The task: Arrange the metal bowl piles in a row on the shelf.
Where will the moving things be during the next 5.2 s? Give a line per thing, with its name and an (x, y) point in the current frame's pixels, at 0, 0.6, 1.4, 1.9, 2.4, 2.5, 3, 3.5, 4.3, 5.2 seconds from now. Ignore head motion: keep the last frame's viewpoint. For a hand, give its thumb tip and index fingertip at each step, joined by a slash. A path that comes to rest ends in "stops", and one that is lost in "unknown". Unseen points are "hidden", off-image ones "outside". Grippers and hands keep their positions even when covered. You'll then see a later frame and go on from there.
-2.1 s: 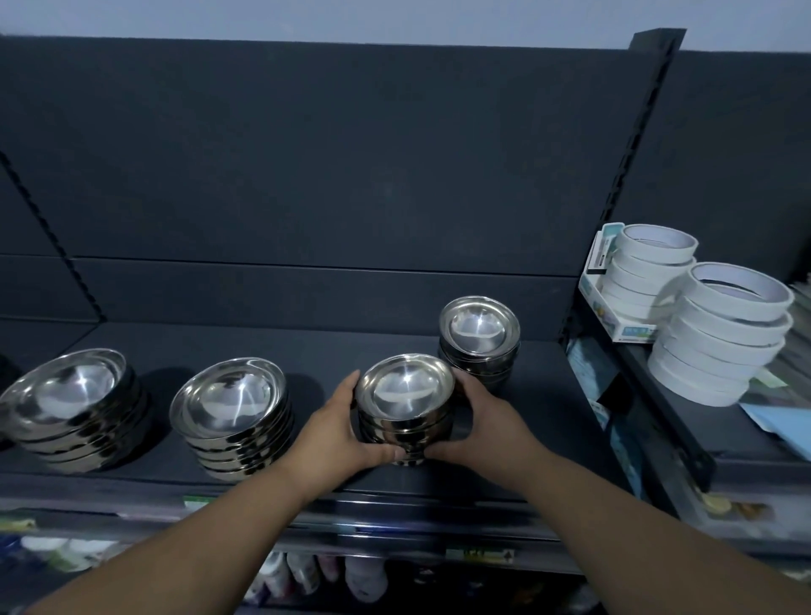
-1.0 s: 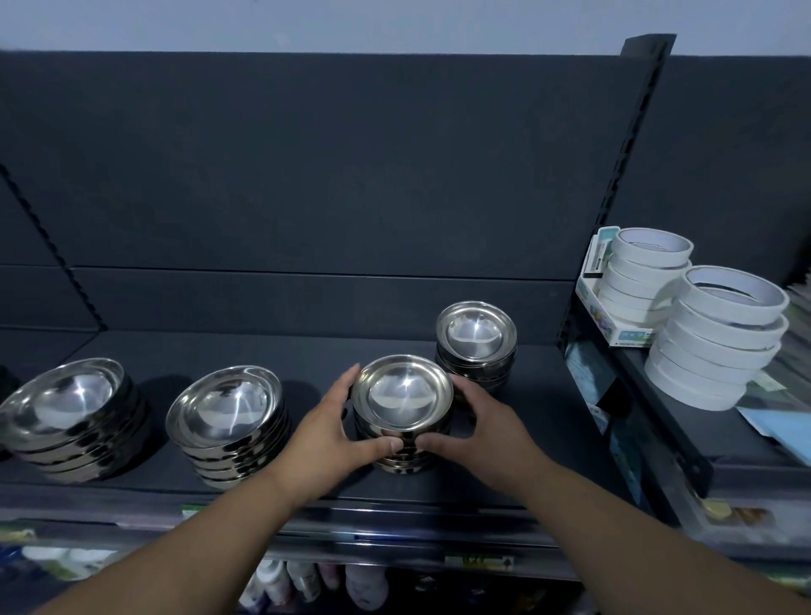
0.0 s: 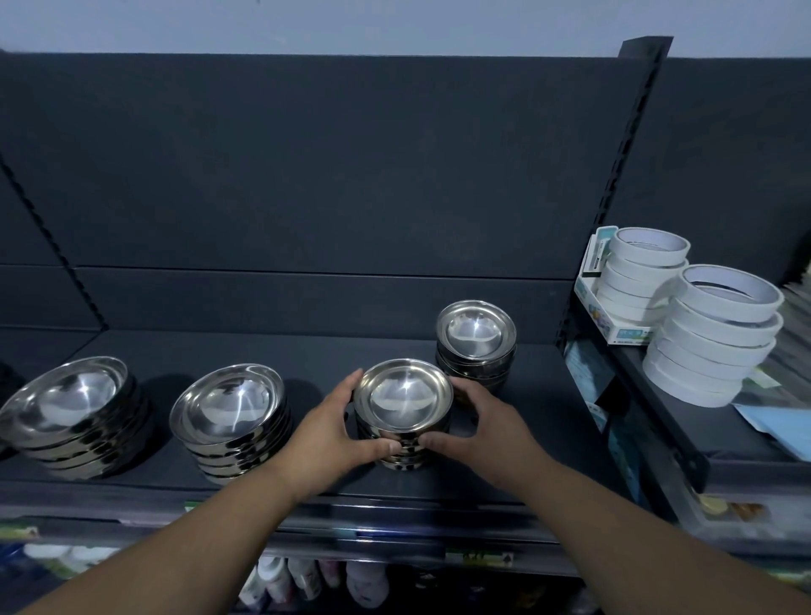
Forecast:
stack of steel bowls: (403, 412) (404, 410) (405, 419) (403, 430) stops
stack of steel bowls: (475, 345) (475, 345) (475, 345) (475, 345) (475, 345) (475, 345) (475, 345) (475, 346) (519, 367) (542, 421)
left hand: (399, 448)/(363, 364) (400, 448)/(351, 367) (404, 463)/(368, 386) (401, 479)/(357, 382) (399, 474)/(362, 379) (401, 473)/(356, 374) (404, 364)/(385, 319) (452, 359)/(438, 306) (487, 384)/(493, 345) (560, 476)/(494, 368)
right hand: (419, 443)/(439, 377) (424, 451)/(446, 378) (411, 477)/(439, 391) (402, 490)/(434, 406) (403, 481)/(428, 403) (402, 479)/(437, 394) (484, 415)/(514, 369) (476, 395)/(500, 317) (513, 411)/(542, 337) (573, 479)/(581, 398)

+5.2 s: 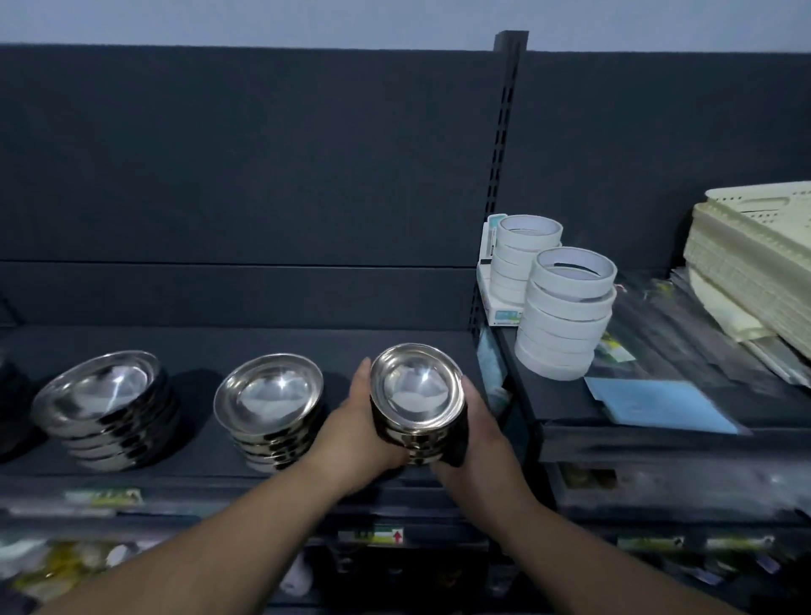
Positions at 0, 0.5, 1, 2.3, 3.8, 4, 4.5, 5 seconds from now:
left hand: (416, 449)/(366, 350) (417, 450)/(359, 370) (414, 458)/(372, 387) (418, 439)/(374, 366) (418, 427)/(368, 363) (419, 428)/(369, 362) (422, 456)/(357, 385) (424, 441)/(361, 372)
right hand: (430, 452)/(439, 375) (422, 458)/(457, 369) (421, 458)/(456, 372) (414, 460)/(449, 365) (425, 435)/(454, 364) (423, 440)/(454, 364) (424, 472)/(452, 393) (420, 468)/(443, 396)

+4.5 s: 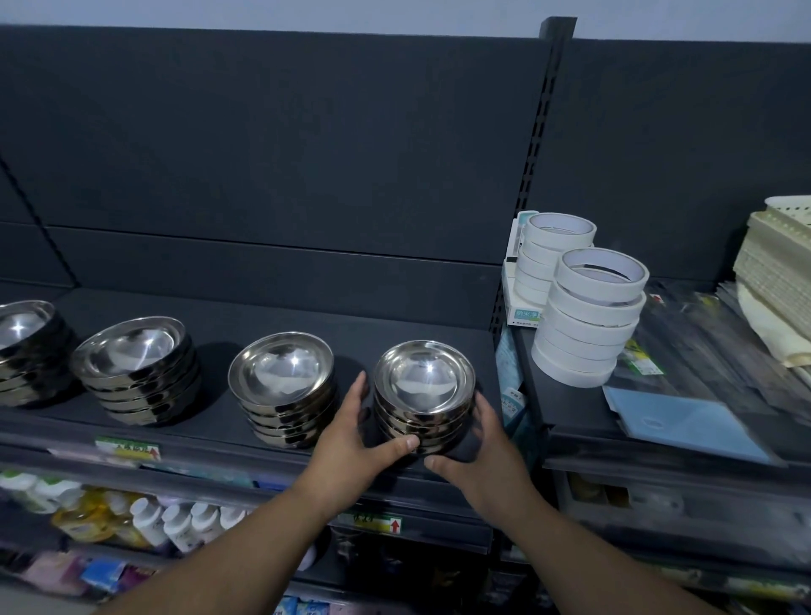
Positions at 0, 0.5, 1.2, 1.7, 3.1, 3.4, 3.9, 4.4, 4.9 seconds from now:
stack of steel bowls: (284, 387) (284, 387) (284, 387) (284, 387) (273, 368) stops
stack of steel bowls: (423, 394) (422, 394) (422, 392) (423, 392) (423, 392) (423, 392) (423, 392) (422, 388) (411, 378)
left hand: (421, 446)/(366, 369) (424, 431)/(372, 357) (419, 442)/(372, 367) (408, 454)/(366, 386) (156, 406)/(122, 352) (160, 402)/(127, 351) (196, 436)/(159, 395) (274, 426)/(211, 370) (281, 421)/(234, 365)
right hand: (423, 463)/(461, 388) (419, 458)/(450, 389) (424, 456)/(450, 395) (428, 464)/(458, 426) (243, 413)/(325, 371) (242, 415)/(330, 375) (373, 455)/(438, 442) (379, 439)/(468, 388) (371, 427)/(452, 375)

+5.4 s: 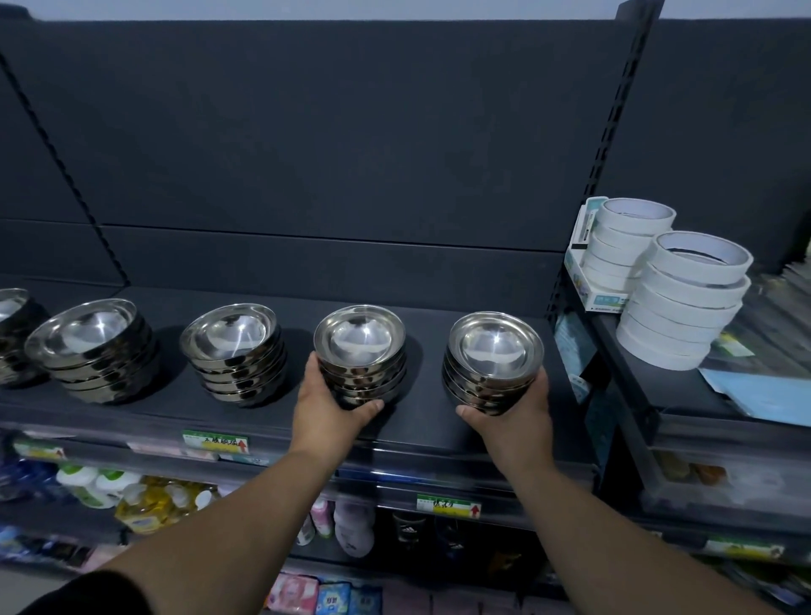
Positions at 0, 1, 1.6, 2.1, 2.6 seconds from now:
stack of steel bowls: (236, 353) (236, 353) (236, 353) (249, 353) (253, 345)
stack of steel bowls: (94, 350) (94, 350) (94, 350) (103, 338) (120, 333)
left hand: (382, 405)/(321, 349) (270, 457)/(247, 404) (54, 412)/(10, 369) (123, 382)/(81, 344) (131, 385)/(115, 356)
right hand: (458, 410)/(534, 358) (375, 473)/(419, 446) (183, 421)/(264, 384) (215, 402)/(275, 366) (215, 393)/(280, 374)

